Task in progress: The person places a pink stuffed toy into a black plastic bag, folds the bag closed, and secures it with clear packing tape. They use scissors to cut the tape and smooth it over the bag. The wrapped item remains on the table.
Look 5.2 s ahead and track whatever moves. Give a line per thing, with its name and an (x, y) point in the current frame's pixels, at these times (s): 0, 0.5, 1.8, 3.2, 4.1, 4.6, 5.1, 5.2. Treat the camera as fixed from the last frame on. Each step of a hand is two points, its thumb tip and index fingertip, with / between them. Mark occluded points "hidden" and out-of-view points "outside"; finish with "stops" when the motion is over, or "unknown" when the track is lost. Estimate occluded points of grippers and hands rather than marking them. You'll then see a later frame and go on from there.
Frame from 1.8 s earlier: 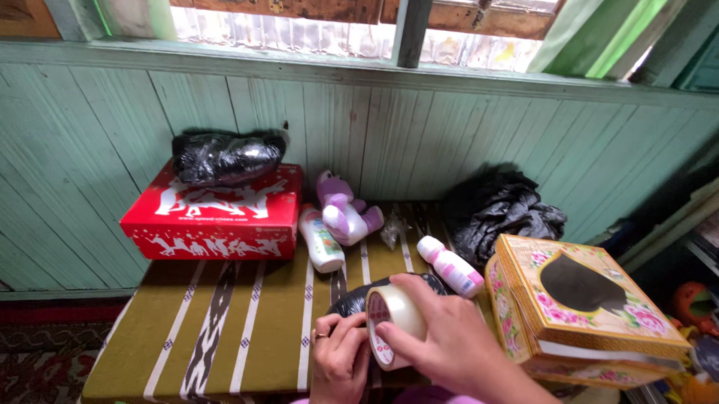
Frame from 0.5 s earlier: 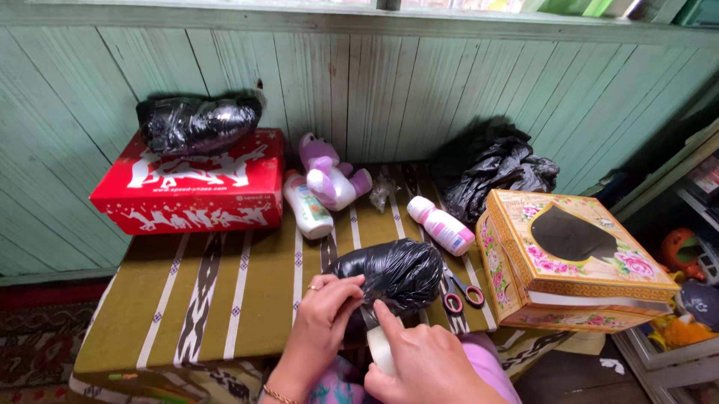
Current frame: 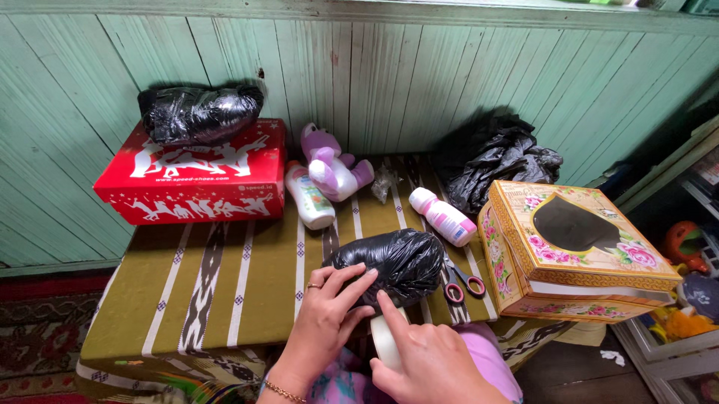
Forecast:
roll of clear packing tape: (386, 341) (398, 347) (393, 357) (385, 347) stops
scissors with black and red handles: (456, 277) (456, 277) (456, 277) (474, 302) (433, 292) (436, 299) (429, 301) (428, 300)
left hand: (369, 311)/(372, 273) (393, 287)/(402, 258) (376, 332)/(374, 313) (366, 325)/(369, 311) (364, 327)/(367, 310) (364, 332)/(368, 313) stops
right hand: (380, 368)/(386, 290) (383, 376)/(397, 297) (401, 303)/(405, 258) (471, 321)/(481, 304) (438, 314)/(451, 320) (443, 319)/(448, 324) (442, 318)/(442, 324) (444, 319)/(442, 323)

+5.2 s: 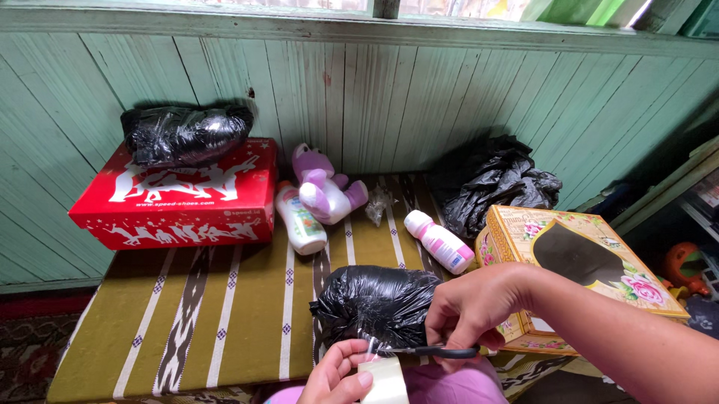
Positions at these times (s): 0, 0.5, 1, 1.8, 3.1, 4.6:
roll of clear packing tape: (383, 384) (386, 386) (389, 388) (284, 377) (210, 330) (210, 330)
black plastic-wrapped bundle: (380, 307) (380, 307) (380, 307) (380, 307) (392, 300) (383, 303)
scissors with black and red handles: (433, 351) (428, 348) (427, 351) (438, 365) (459, 302) hidden
left hand: (364, 375)/(367, 347) (371, 382)/(369, 348) (377, 388)/(380, 365) (277, 386)/(271, 340) (388, 336)/(372, 278) (366, 352)/(331, 296)
right hand: (450, 366)/(446, 367) (452, 362)/(443, 362) (447, 363)/(437, 363) (470, 381)/(441, 357) (460, 316)/(467, 306) (399, 316)/(424, 262)

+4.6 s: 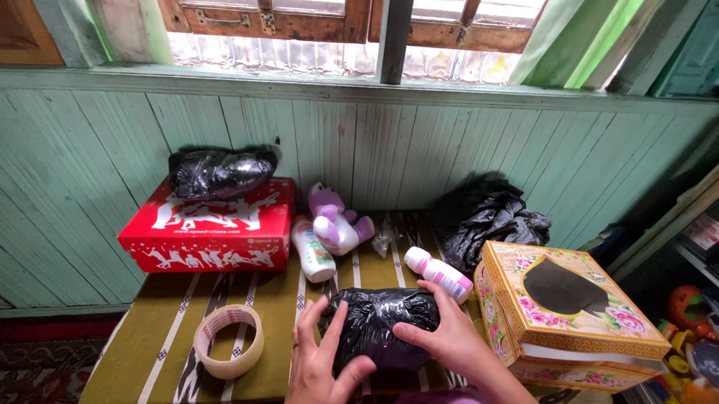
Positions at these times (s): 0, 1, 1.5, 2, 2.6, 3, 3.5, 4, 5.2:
roll of clear packing tape: (229, 341) (229, 341) (229, 341) (229, 341) (242, 333) (322, 366) (364, 373) (372, 369) (380, 373)
black plastic-wrapped bundle: (385, 325) (376, 320) (375, 323) (372, 326) (377, 326) (384, 315) stops
left hand: (368, 363)/(338, 309) (356, 324)/(336, 331) (354, 327)/(335, 335) (352, 328)/(333, 331) (274, 339)/(246, 290) (337, 386)/(317, 310) (378, 389)/(343, 328) (350, 341)/(318, 308) (352, 328)/(334, 302)
right hand: (398, 330)/(422, 284) (388, 328)/(417, 269) (380, 321)/(400, 262) (367, 338)/(363, 301) (372, 353)/(355, 314) (373, 317)/(360, 304) (372, 344)/(372, 346) (383, 347)/(385, 353) (384, 358)/(391, 361)

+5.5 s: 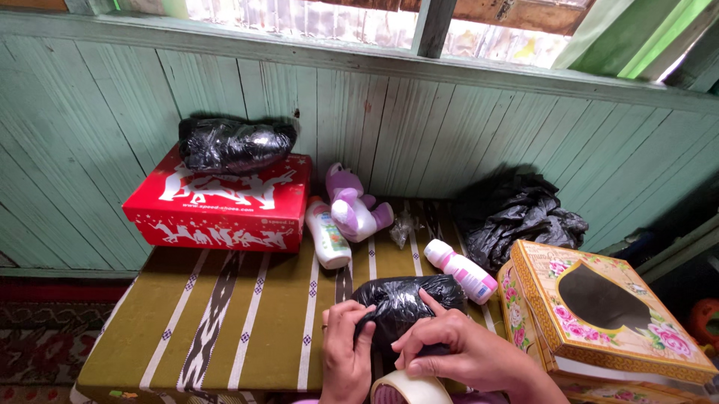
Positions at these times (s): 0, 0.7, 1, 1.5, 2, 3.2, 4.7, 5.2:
roll of clear packing tape: (410, 393) (400, 373) (403, 362) (393, 360) (380, 360) (381, 382) stops
left hand: (373, 321)/(370, 312) (369, 312)/(374, 315) (369, 316)/(373, 319) (370, 323)/(367, 316) (363, 325)/(368, 319) (382, 381)/(349, 363) (388, 388)/(359, 326) (392, 390)/(359, 330)
right hand: (409, 369)/(416, 372) (405, 371)/(401, 365) (390, 331)/(390, 326) (385, 324)/(387, 320) (378, 318)/(380, 312) (368, 303)/(373, 301) stops

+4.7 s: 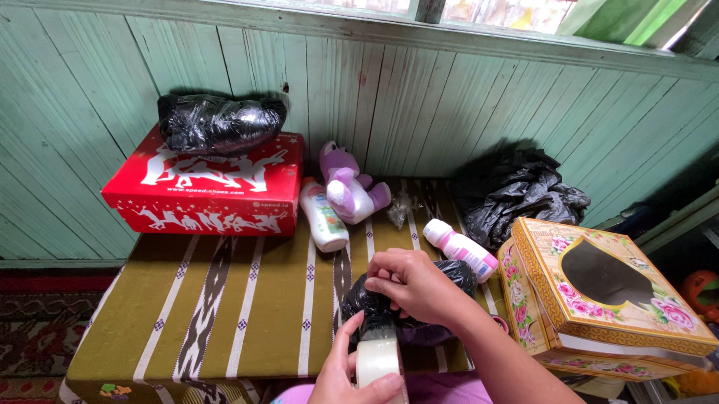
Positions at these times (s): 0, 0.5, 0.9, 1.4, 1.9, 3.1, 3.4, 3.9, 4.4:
roll of clear packing tape: (380, 368) (383, 370) (387, 370) (391, 372) (395, 373) (454, 355) (457, 366) (458, 377) (453, 366)
black plastic-wrapped bundle: (410, 301) (411, 300) (410, 300) (412, 298) (422, 300) (429, 281) (429, 282) (400, 295) (405, 283)
left hand: (392, 375)/(359, 312) (396, 376)/(359, 316) (403, 381)/(357, 315) (408, 379)/(354, 312) (413, 382)/(360, 313) (414, 314)/(402, 270) (399, 296)/(390, 264) (395, 297)/(362, 260) (400, 282)/(379, 247)
right hand: (366, 285)/(374, 284) (366, 287)/(375, 285) (368, 283)/(377, 280) (353, 296)/(377, 278) (417, 367)/(430, 359) (440, 331)/(449, 326) (443, 337)/(445, 331) (434, 354)/(433, 340) (434, 342)/(430, 324)

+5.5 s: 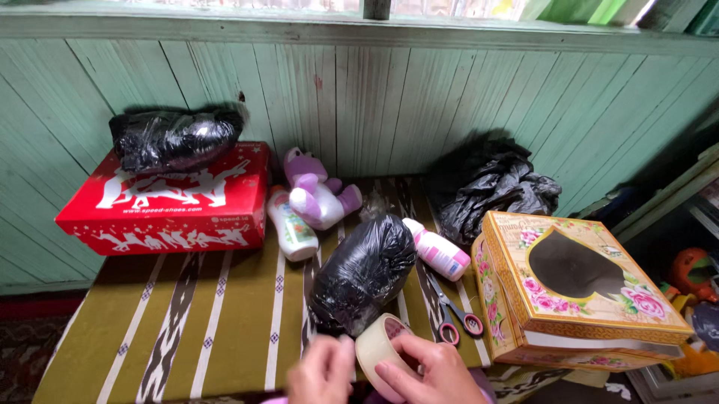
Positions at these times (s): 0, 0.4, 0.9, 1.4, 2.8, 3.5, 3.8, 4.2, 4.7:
roll of clear packing tape: (388, 356) (341, 352) (320, 362) (334, 373) (338, 372) (341, 363) stops
scissors with black and red handles: (453, 313) (453, 313) (453, 313) (453, 313) (468, 330) (387, 298) (381, 298) (373, 303) (372, 303)
left hand: (349, 339)/(346, 347) (334, 334)/(331, 317) (325, 340)/(312, 312) (333, 349)/(325, 325) (339, 356)/(325, 318) (342, 361)/(328, 319) (345, 363)/(326, 323) stops
right hand: (385, 368)/(387, 351) (382, 342)/(381, 323) (376, 319)/(359, 276) (374, 324)/(360, 285) (478, 360)/(473, 328) (388, 311)/(406, 311) (385, 305)/(397, 313) (378, 308)/(390, 318) (385, 311)/(393, 317)

